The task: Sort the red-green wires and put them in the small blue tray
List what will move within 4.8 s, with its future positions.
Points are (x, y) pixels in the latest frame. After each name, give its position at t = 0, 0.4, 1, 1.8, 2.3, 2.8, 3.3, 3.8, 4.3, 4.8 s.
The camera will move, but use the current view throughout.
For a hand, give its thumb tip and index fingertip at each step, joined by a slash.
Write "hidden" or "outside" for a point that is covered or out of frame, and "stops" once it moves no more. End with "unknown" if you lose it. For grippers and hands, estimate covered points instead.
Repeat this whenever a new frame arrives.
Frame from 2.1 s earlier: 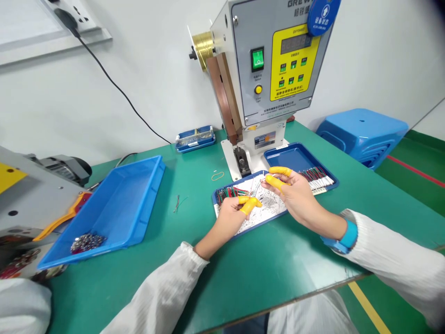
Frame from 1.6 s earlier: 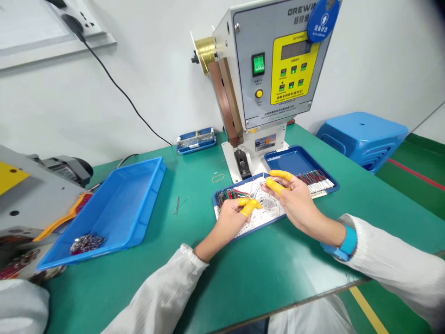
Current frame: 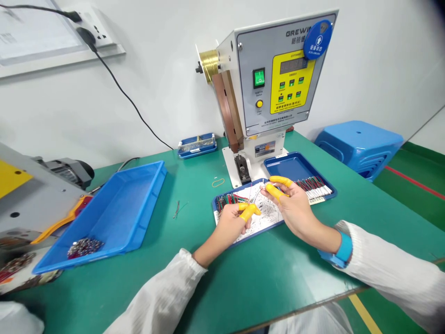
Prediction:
left hand: (254, 212)/(256, 219) (255, 211)/(256, 219) (255, 207)/(255, 217) (251, 203)/(250, 213) (252, 205)/(256, 211) (252, 204)/(254, 211) (252, 203)/(255, 211) (252, 204)/(254, 211) (253, 206)/(253, 217) (253, 203)/(257, 209)
right hand: (268, 190)/(273, 181) (268, 190)/(273, 181) (266, 189)/(271, 179) (266, 189)/(270, 181) (266, 189)/(270, 181) (264, 191)/(263, 185) (263, 189)/(262, 186) (262, 192)/(261, 189) (257, 202)/(257, 191) (260, 198)/(262, 185)

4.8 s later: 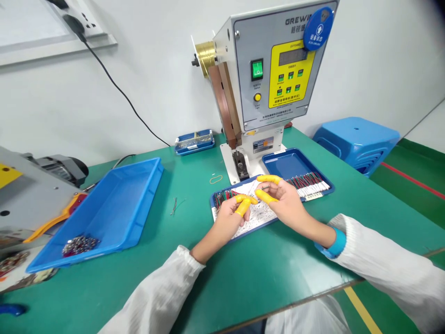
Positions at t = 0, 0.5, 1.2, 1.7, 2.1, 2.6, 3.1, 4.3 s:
left hand: (250, 200)/(254, 206) (251, 203)/(251, 218) (253, 204)/(251, 217) (248, 198)/(248, 210) (245, 196)/(248, 208) (252, 200)/(252, 211) (256, 204)/(256, 213) (256, 206)/(257, 214)
right hand: (257, 194)/(259, 182) (254, 198)/(256, 181) (252, 202)/(251, 185) (264, 186)/(262, 174) (266, 189)/(262, 186) (265, 196)/(264, 199) (265, 178)/(265, 171) (264, 179)/(268, 173)

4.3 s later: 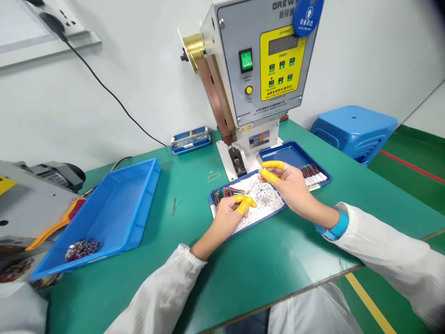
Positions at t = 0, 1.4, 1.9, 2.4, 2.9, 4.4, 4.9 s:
left hand: (254, 200)/(256, 208) (255, 202)/(256, 209) (256, 201)/(255, 210) (251, 196)/(250, 210) (246, 193)/(250, 209) (248, 195)/(250, 209) (252, 198)/(252, 207)
right hand: (261, 174)/(264, 167) (258, 178)/(261, 170) (251, 196)/(249, 181) (252, 196)/(250, 178) (252, 199)/(248, 180) (252, 193)/(253, 175) (252, 196)/(250, 179)

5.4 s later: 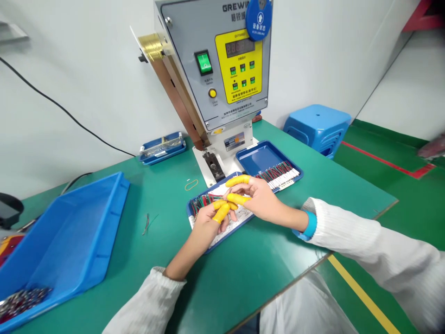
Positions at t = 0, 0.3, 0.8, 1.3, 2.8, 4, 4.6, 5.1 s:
short red-green wire pair: (229, 192) (229, 193) (273, 154) (291, 159) hidden hidden hidden hidden
left hand: (231, 205)/(234, 218) (231, 206)/(234, 215) (231, 204)/(235, 204) (232, 205)/(235, 206) (235, 207)/(238, 207) (234, 206)/(238, 206) (235, 206)/(239, 207) (236, 208)/(238, 211)
right hand: (228, 201)/(227, 189) (227, 199)/(230, 188) (269, 152)/(267, 147) (294, 155)/(286, 150) unknown

